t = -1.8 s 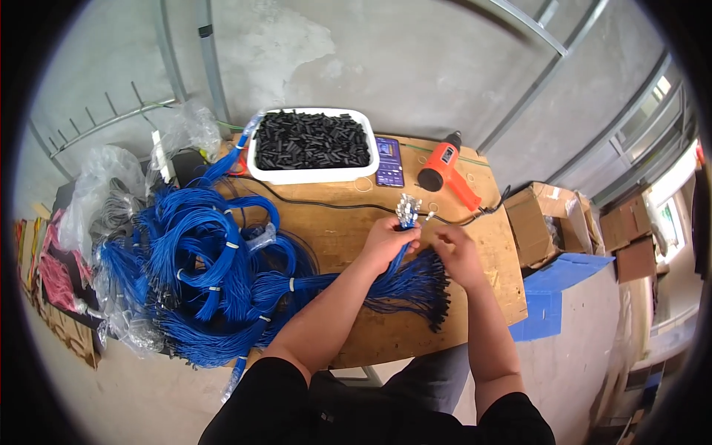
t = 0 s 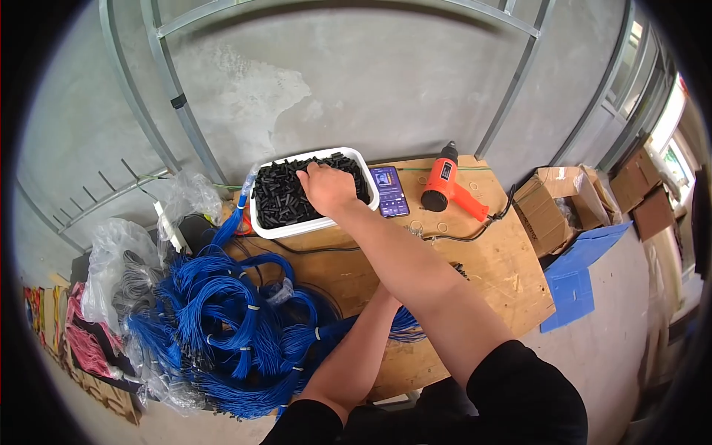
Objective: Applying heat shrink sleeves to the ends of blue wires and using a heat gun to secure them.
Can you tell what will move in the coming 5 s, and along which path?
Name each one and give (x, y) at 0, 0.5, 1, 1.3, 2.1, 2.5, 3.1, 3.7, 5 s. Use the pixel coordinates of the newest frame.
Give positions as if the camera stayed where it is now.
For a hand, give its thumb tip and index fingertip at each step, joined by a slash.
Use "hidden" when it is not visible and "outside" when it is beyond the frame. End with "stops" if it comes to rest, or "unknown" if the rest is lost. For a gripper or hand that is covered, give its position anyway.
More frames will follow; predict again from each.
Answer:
bundle of blue wires with metal terminals: (405, 323) (396, 328) (413, 284) stops
handful of black heat shrink sleeves: hidden (319, 162) (409, 172) (465, 229) (449, 247) (453, 246) (462, 242) (463, 244) (456, 246)
left hand: (424, 249)/(425, 249) (407, 254)/(417, 254) (426, 254)/(426, 255) stops
right hand: (303, 176)/(316, 177) (314, 154)/(311, 160) (403, 150)/(394, 155) (461, 208)/(454, 215) (434, 248)/(434, 249) (451, 231)/(440, 234) (458, 226)/(452, 223) (462, 231)/(456, 231) (443, 249)/(442, 242)

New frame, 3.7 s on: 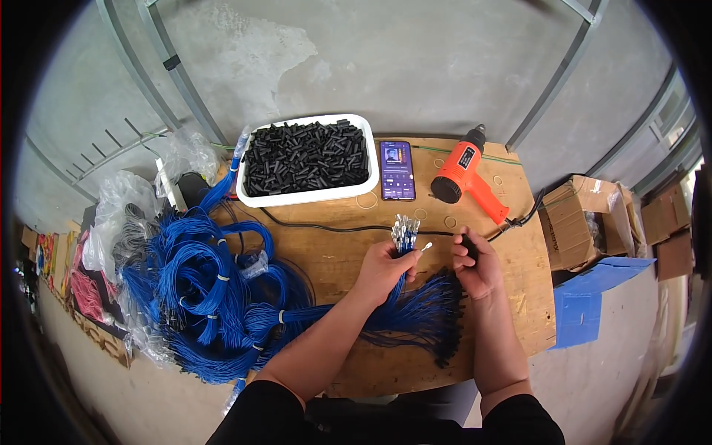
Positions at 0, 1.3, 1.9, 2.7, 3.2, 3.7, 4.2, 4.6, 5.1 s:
handful of black heat shrink sleeves: (471, 247) (459, 248) (461, 248) (463, 258) (458, 263) (458, 264) (480, 252) (466, 247) (467, 244)
left hand: (419, 253)/(417, 256) (419, 251)/(416, 257) (422, 257)/(420, 260) (424, 258)/(422, 259) (426, 261)/(423, 262) (425, 261)/(423, 261) (428, 264)/(430, 259) stops
right hand: (472, 232)/(465, 230) (444, 249)/(445, 241) (445, 247)/(443, 239) (456, 238)/(451, 238) (452, 243)/(448, 247) (451, 247)/(446, 248) (476, 231)/(470, 232) (453, 242)/(449, 239) (453, 241)/(451, 238)

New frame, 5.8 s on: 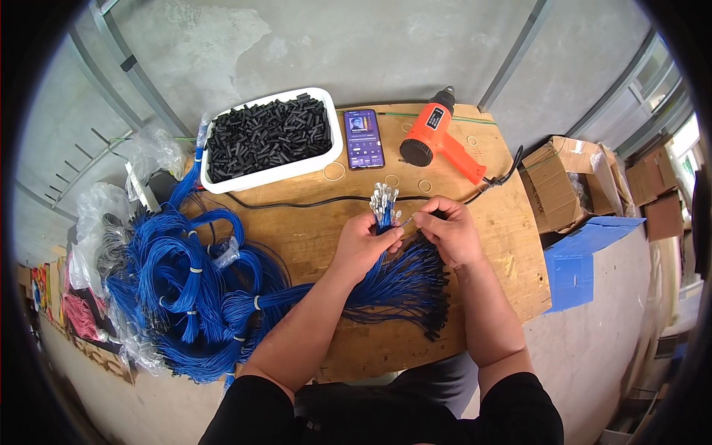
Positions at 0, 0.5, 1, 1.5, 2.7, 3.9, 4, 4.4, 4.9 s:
handful of black heat shrink sleeves: (439, 215) (437, 230) (444, 213) (445, 217) (433, 212) (437, 214) (437, 215) (437, 216) (438, 222)
right hand: (418, 216)/(422, 215) (427, 210)/(421, 209) (440, 197)/(430, 188) (440, 198)/(434, 190) (421, 214)/(419, 205) (419, 216)/(418, 209) (419, 216)/(417, 210) (418, 218)/(416, 211) (428, 205)/(422, 201)

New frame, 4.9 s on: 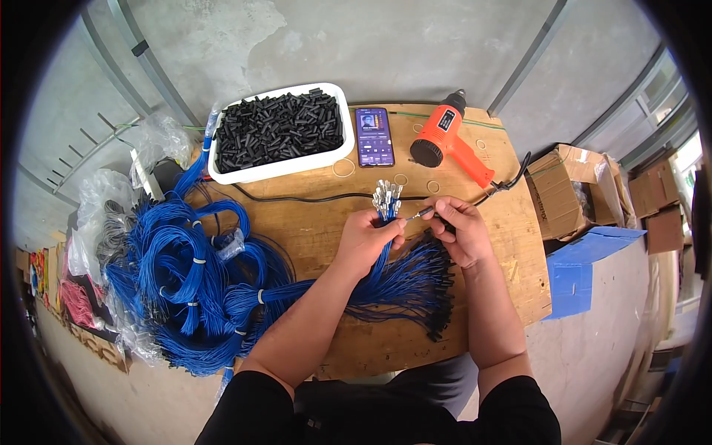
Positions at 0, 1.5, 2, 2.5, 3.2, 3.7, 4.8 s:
right hand: (437, 206)/(431, 202) (433, 208)/(430, 205) (425, 213)/(426, 214) (425, 214)/(425, 215) (455, 196)/(440, 192) (453, 197)/(445, 191) (442, 205)/(435, 199)

